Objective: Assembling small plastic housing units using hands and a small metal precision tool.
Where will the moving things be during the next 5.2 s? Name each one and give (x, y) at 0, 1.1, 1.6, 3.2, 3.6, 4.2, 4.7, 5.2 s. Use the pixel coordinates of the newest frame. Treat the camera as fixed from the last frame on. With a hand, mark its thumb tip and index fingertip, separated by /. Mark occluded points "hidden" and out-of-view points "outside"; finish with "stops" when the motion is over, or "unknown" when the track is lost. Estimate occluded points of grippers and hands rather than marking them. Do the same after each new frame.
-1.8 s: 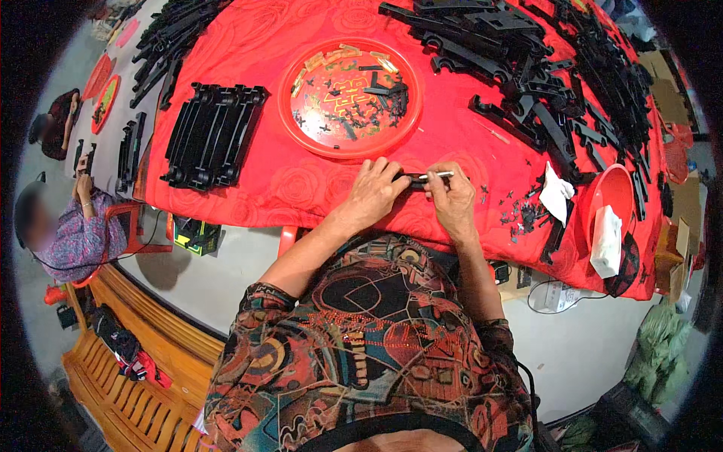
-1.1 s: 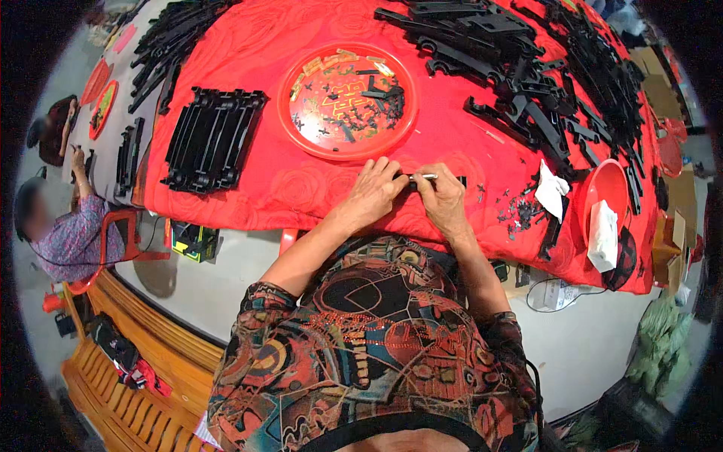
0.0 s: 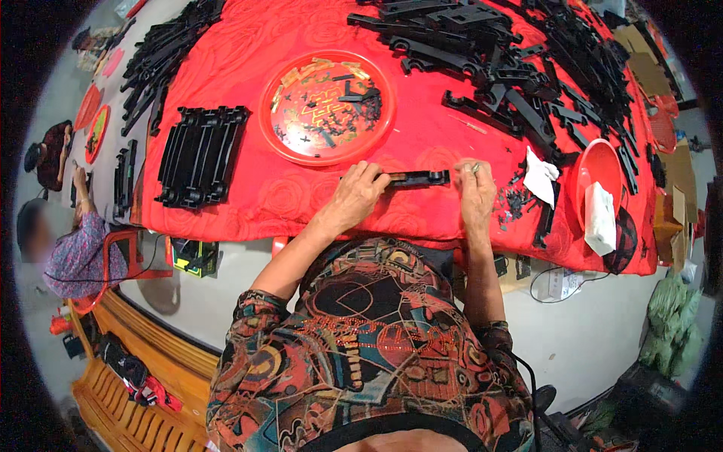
thin metal tool: (473, 168) (401, 177) (416, 170) (465, 163) (427, 172) (431, 178) (435, 172) (431, 182)
long black plastic housing: (398, 180) (393, 184) (378, 184) (393, 182) (392, 182) (379, 182) (402, 180) (404, 182)
small black plastic insert: hidden hidden hidden hidden hidden (344, 108) (405, 178) (407, 181)
left hand: (378, 188)/(383, 182) (377, 194)/(387, 181) (362, 195)/(357, 173) (339, 171)/(340, 159) (340, 107)/(341, 100) (350, 118)/(347, 116) (396, 183)/(393, 180) (396, 189)/(401, 180)
right hand: (468, 165)/(461, 168) (396, 178)/(397, 177) (407, 171)/(408, 170) (457, 161)/(458, 161) (422, 170)/(423, 167) (420, 173)/(421, 167) (416, 175)/(418, 174) (417, 188)/(421, 187)

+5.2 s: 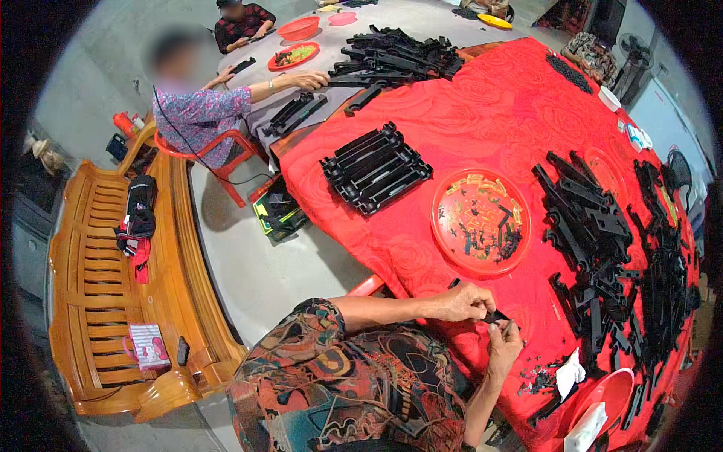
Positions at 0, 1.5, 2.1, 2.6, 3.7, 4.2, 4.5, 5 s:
thin metal tool: (505, 328) (504, 317) (497, 313) (498, 313) (496, 306) (506, 314) (540, 334) (514, 321)
long black plastic housing: (489, 314) (474, 307) (482, 311) (482, 311) (482, 311) (483, 312) stops
small black plastic insert: (493, 315) (476, 307) hidden hidden hidden hidden hidden hidden
left hand: (482, 314)/(489, 312) (459, 309)/(470, 294) (459, 308)/(475, 299) (462, 308)/(476, 305) (460, 311)/(481, 309) (462, 311)/(480, 308) (466, 311)/(476, 308) (472, 315)/(485, 309)
right hand: (493, 325)/(495, 326) (493, 312)/(495, 321) (490, 310)/(495, 321) (490, 310)/(495, 319) (487, 311)/(495, 317) (496, 312)/(503, 319) (551, 329)/(541, 329) (508, 316)/(510, 316)

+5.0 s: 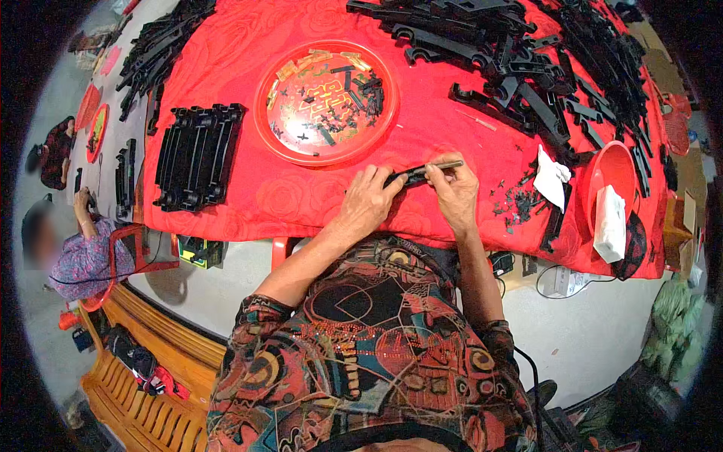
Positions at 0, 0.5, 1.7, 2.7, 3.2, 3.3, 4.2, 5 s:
thin metal tool: (442, 166) (433, 165) (486, 174) (462, 172) (466, 176) (463, 175) (447, 178) (464, 187)
long black plastic housing: (407, 177) (404, 179) (348, 158) (180, 149) (177, 151) (176, 151) (168, 157) (168, 157)
long black plastic housing: (439, 44) (439, 44) hidden hidden hidden hidden (433, 45) (413, 140)
left hand: (393, 193)/(400, 177) (393, 193)/(404, 175) (342, 179)/(339, 164) (168, 141)/(171, 148) (173, 106)/(167, 106) (204, 91)/(201, 91) (402, 42)/(393, 22) (377, 137)/(371, 133)
right hand: (431, 167)/(433, 165) (426, 165)/(430, 166) (494, 164)/(485, 168) (461, 161)/(460, 167) (462, 165)/(462, 170) (460, 167)/(461, 170) (441, 170)/(445, 176) (474, 173)/(458, 182)

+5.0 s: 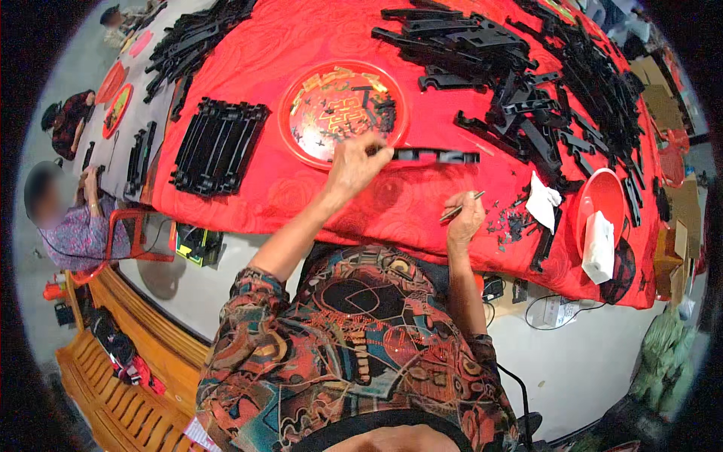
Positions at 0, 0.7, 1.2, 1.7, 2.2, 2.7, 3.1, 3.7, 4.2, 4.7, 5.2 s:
thin metal tool: (462, 206) (485, 213) (476, 193) (477, 193) (480, 195) (481, 198) (484, 199) (472, 207) (470, 204) (426, 191) (478, 197)
long black plastic housing: (420, 155) (409, 186) (410, 187) (408, 186) (411, 189) (411, 189) (410, 188) (412, 189) (412, 189) (415, 186) (407, 195)
left hand: (388, 150)/(382, 148) (382, 196)/(376, 176) (380, 199)/(381, 180) (375, 184)/(369, 169) (335, 88)/(332, 82) (328, 83)/(328, 78) (377, 128)/(372, 126) (407, 191)/(406, 188) (413, 204)/(412, 198) (400, 195)/(403, 179) (388, 210)/(389, 187)
right hand: (472, 193)/(457, 201) (499, 196)/(484, 207) (467, 187)/(468, 183) (467, 185)/(470, 190) (471, 191)/(468, 190) (470, 190)/(468, 189) (474, 194)/(471, 190) (462, 204)/(458, 200) (465, 200)/(461, 197) (426, 194)/(429, 184) (466, 197)/(461, 192)

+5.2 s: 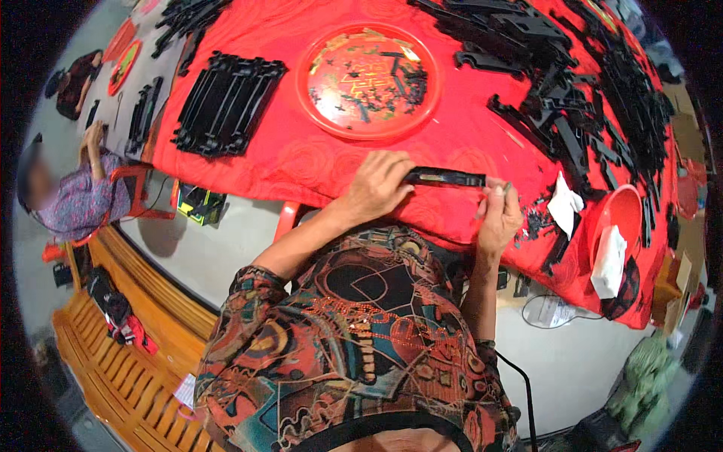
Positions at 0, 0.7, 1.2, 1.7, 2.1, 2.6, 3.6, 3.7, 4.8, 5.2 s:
thin metal tool: (505, 191) (505, 198) (455, 193) (458, 203) (455, 192) (468, 193) (455, 195) (456, 195) (443, 194) (461, 205)
long black plastic housing: (432, 176) (434, 178) (436, 185) (438, 197) (444, 194) (451, 192) (447, 184) stops
small yellow insert: (430, 177) (433, 179) (435, 186) (436, 200) hidden hidden hidden hidden hidden hidden
left hand: (408, 189)/(413, 166) (403, 191)/(398, 164) (412, 201)/(406, 175) (417, 213)/(412, 199) (420, 218)/(419, 199) (428, 217)/(431, 191) (424, 191)/(429, 175) (424, 190)/(429, 175) (424, 185)/(426, 172) (428, 179)/(429, 168)
right hand: (493, 189)/(487, 182) (494, 194)/(483, 193) (442, 192)/(448, 183) (440, 205)/(445, 197) (442, 196)/(447, 198) (452, 194)/(456, 200) (446, 189)/(449, 192) (446, 189)/(449, 192) (442, 192)/(448, 189) (453, 198)/(463, 185)

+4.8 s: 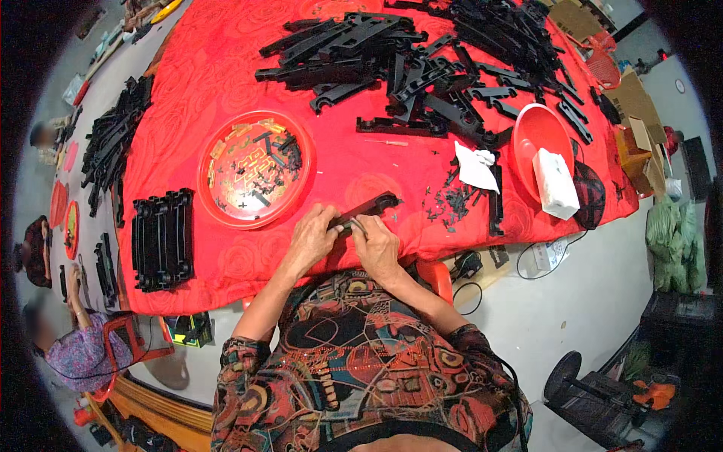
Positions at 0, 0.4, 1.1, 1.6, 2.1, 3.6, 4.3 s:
thin metal tool: (357, 226) (378, 226) (369, 224) (378, 218) (358, 222) (362, 212) (398, 179)
long black plastic housing: (352, 215) (353, 213) (352, 216) (357, 218) (348, 220) (342, 211) (344, 202)
right hand: (355, 225)/(359, 220) (367, 225)/(370, 208) (362, 228)/(361, 214) (363, 220)/(367, 218) (351, 221)/(356, 219) (356, 215)/(359, 211) (385, 173)/(406, 183)

